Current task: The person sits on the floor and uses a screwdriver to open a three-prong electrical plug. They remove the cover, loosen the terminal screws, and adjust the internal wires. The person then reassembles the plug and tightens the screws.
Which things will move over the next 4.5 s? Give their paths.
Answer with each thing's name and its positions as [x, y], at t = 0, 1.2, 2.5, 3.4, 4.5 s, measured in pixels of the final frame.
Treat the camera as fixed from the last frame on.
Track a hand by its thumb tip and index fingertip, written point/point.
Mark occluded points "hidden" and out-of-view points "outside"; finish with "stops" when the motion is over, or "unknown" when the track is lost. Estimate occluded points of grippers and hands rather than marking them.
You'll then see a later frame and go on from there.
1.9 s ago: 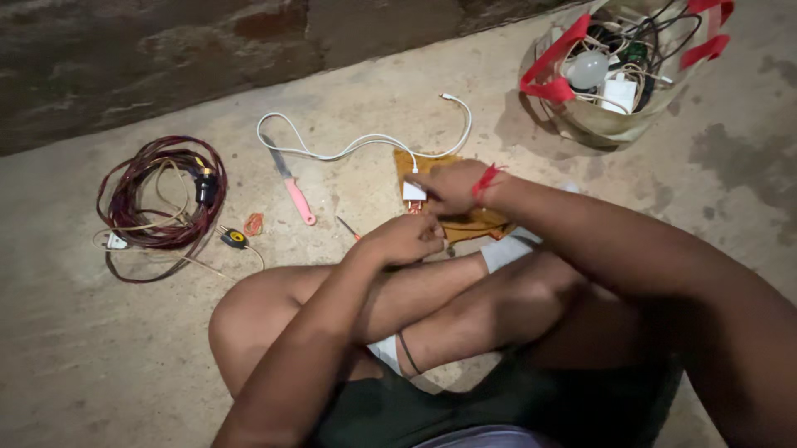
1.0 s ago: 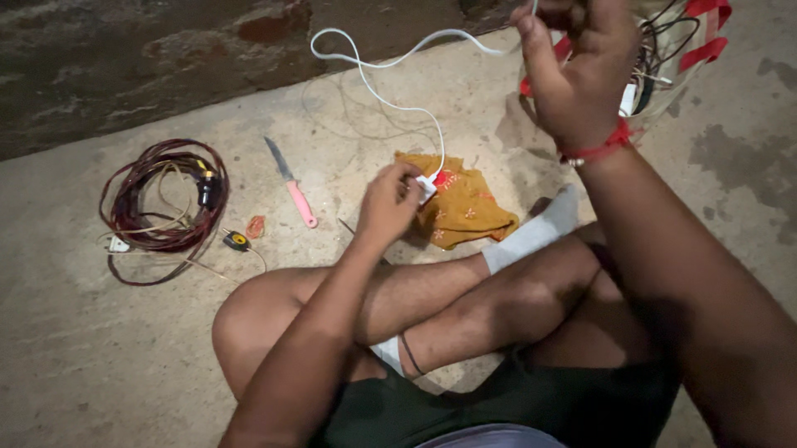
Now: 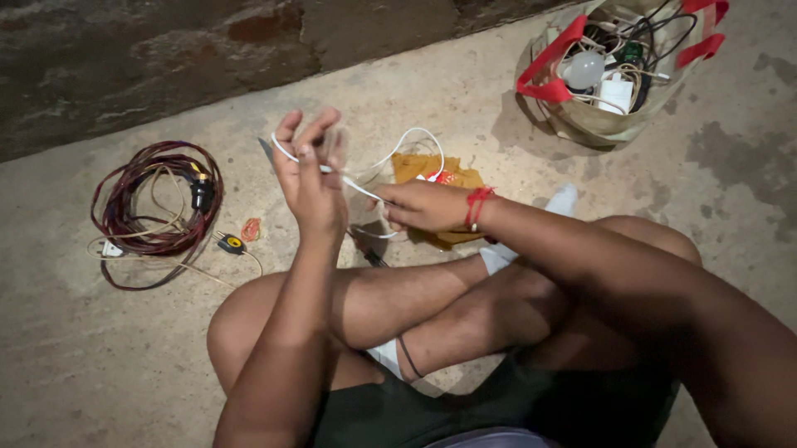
white charger with cable: [423, 178] [420, 194] [344, 178] [410, 199] [406, 190]
left hand: [301, 142]/[291, 117] [389, 172]/[404, 194] [303, 152]/[325, 153] [387, 179]/[385, 210] [373, 169]/[396, 161]
right hand: [388, 213]/[373, 209] [419, 154]/[415, 153] [390, 218]/[389, 220] [402, 178]/[399, 168] [397, 166]/[397, 155]

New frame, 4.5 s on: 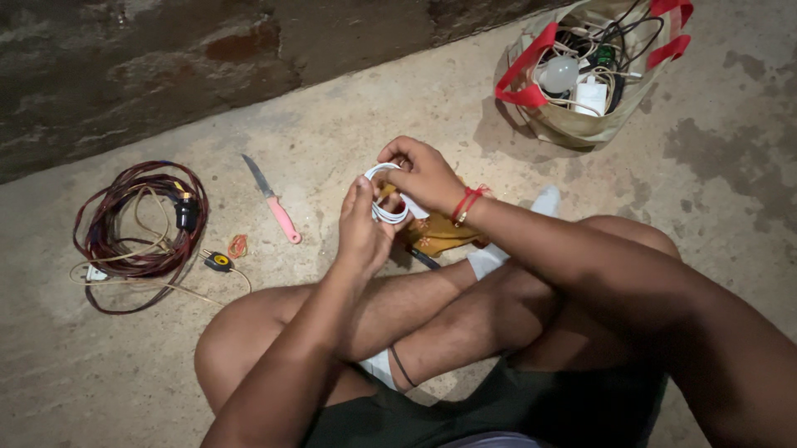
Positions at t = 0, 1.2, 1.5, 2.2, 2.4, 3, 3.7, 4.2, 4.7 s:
white charger with cable: [394, 197] [381, 189] [381, 189] [381, 188] [381, 189] [379, 188] [394, 170] [507, 84] [646, 39]
left hand: [360, 178]/[382, 169] [345, 182]/[369, 180] [347, 182]/[371, 173] [353, 180]/[374, 176] [354, 183]/[371, 176] [345, 181]/[358, 175] [373, 178]/[375, 161] [390, 189]/[368, 159] [407, 192]/[385, 158]
right hand: [384, 174]/[383, 162] [387, 199]/[376, 172] [385, 195]/[380, 162] [387, 192]/[388, 168] [387, 195]/[390, 173] [383, 200]/[378, 168] [402, 179]/[398, 157] [515, 97]/[517, 78] [642, 37]/[647, 43]

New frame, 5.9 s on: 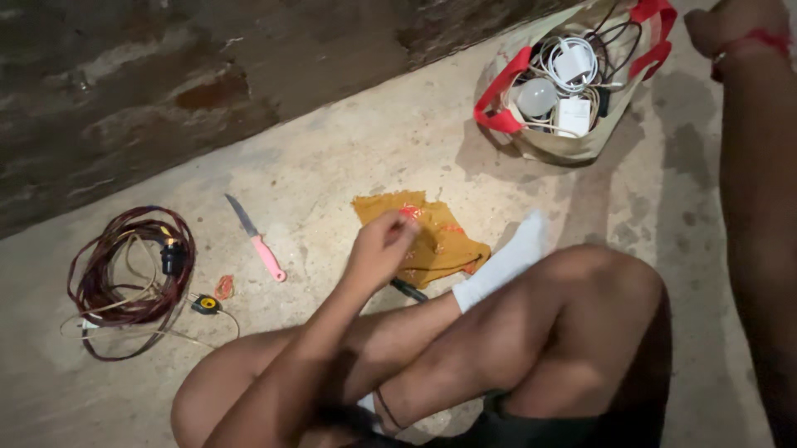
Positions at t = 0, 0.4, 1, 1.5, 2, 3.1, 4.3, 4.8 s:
beige bag with red handles: [567, 90] [576, 95] [583, 87] [578, 95] [570, 96] stops
pink-handled knife: [255, 238] [255, 238] [255, 238] [255, 238] [287, 222] [384, 191] [361, 186] [351, 197]
mustard floral cloth: [428, 236] [428, 236] [428, 236] [428, 236] [430, 233] [382, 216] [361, 219] [436, 161]
left hand: [414, 225]/[411, 220] [522, 116]/[503, 121] [552, 81]/[527, 91] [455, 155]/[441, 172] [298, 248]/[279, 251] [368, 244]/[379, 242] [362, 244]/[371, 259] [361, 235]/[374, 245]
right hand: [690, 13]/[709, 25] [655, 56]/[673, 58] [664, 46]/[679, 40] [592, 28]/[602, 26] [437, 250]/[438, 243] [373, 207]/[366, 208] [366, 202]/[361, 210] [423, 154]/[435, 157]

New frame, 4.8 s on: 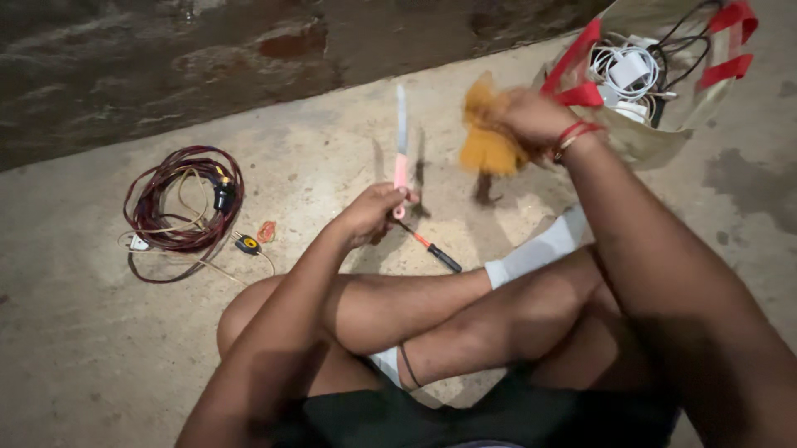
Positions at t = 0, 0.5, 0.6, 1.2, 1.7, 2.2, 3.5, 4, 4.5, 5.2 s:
pink-handled knife: [401, 154] [494, 137] [497, 144] stops
mustard floral cloth: [491, 131] [478, 286] [482, 284] [488, 221] [433, 214] [419, 192] [412, 186] stops
orange and black screwdriver: [427, 244] [427, 244] [427, 244] [427, 244] [414, 168] [410, 151] [387, 142] [374, 150] [377, 153] [397, 178]
left hand: [405, 190]/[415, 203] [499, 160]/[492, 184] [491, 172]/[479, 186] [381, 234]/[380, 235] [407, 217]/[404, 207] [414, 202]/[408, 159] [413, 221]/[413, 229] [365, 147]/[370, 148] [345, 147]/[349, 148] [349, 167]/[351, 178]
right hand: [481, 119]/[490, 126] [432, 289]/[436, 275] [436, 288]/[439, 273] [466, 219]/[477, 211] [417, 208]/[417, 207] [409, 168]/[408, 178] [398, 167]/[396, 167] [397, 163]/[393, 153] [400, 162]/[395, 152] [419, 178]/[415, 174]

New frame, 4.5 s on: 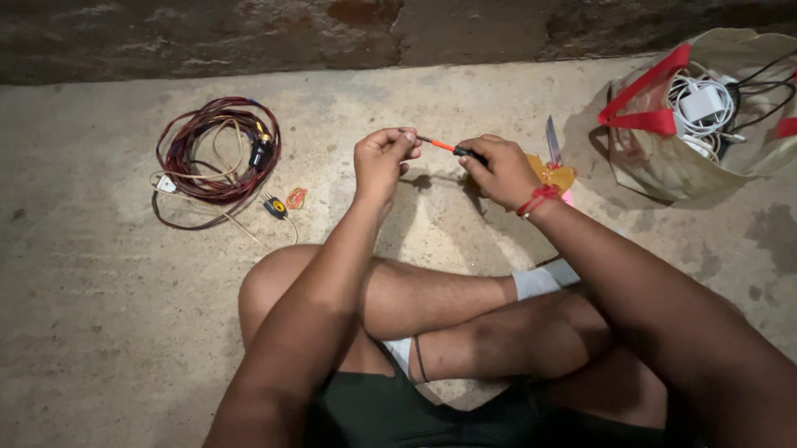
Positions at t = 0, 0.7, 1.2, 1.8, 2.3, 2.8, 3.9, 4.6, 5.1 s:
orange and black screwdriver: [448, 147] [458, 175] [462, 176] [467, 173] [488, 169] [519, 104] [479, 144] [455, 182] [451, 186]
black and yellow plug with beige wire: [275, 208] [275, 208] [276, 213] [350, 171] [468, 215] [422, 163] [423, 150] [409, 156] [409, 158]
left hand: [410, 134]/[414, 135] [405, 154]/[405, 166] [293, 203]/[262, 197] [347, 163]/[348, 159] [468, 220]/[465, 205] [421, 171]/[426, 153] [418, 153]/[433, 126] [400, 146]/[425, 130] [396, 138]/[427, 131]
right hand: [463, 161]/[460, 149] [475, 180]/[470, 175] [477, 183]/[473, 176] [481, 179]/[477, 172] [502, 176]/[502, 170] [522, 114]/[510, 119] [485, 156]/[471, 159] [463, 198]/[443, 173] [460, 204]/[443, 181]

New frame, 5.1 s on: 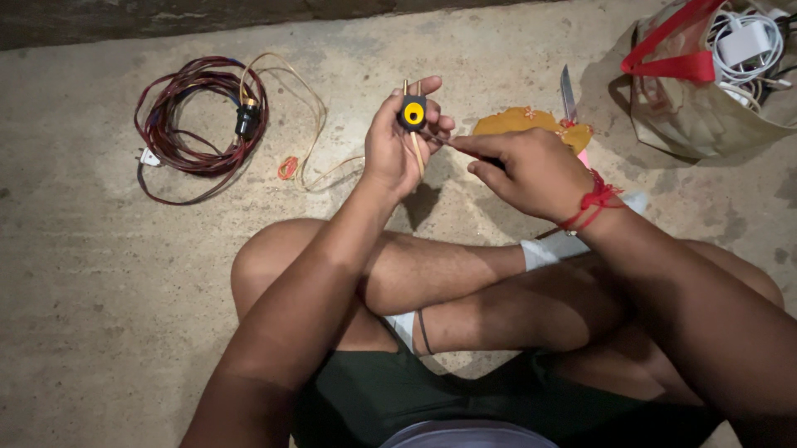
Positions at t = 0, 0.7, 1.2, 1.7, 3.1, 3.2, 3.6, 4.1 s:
orange and black screwdriver: [463, 148] [469, 153] [439, 149] [444, 158] [482, 128] [481, 126] [473, 137] [470, 141]
black and yellow plug with beige wire: [413, 113] [423, 124] [397, 116] [396, 116] [451, 121] [453, 122] [452, 130] [456, 133]
left hand: [397, 92]/[433, 81] [405, 96]/[439, 97] [372, 97]/[408, 94] [366, 98]/[407, 96] [455, 131]/[456, 89] [456, 133]/[459, 91] [457, 132]/[466, 106] [459, 135]/[467, 112]
right hand: [474, 169]/[454, 142] [479, 168]/[455, 145] [452, 169]/[434, 141] [447, 171]/[430, 139] [486, 136]/[479, 127] [489, 135]/[480, 125] [483, 148]/[477, 147] [470, 152]/[475, 155]

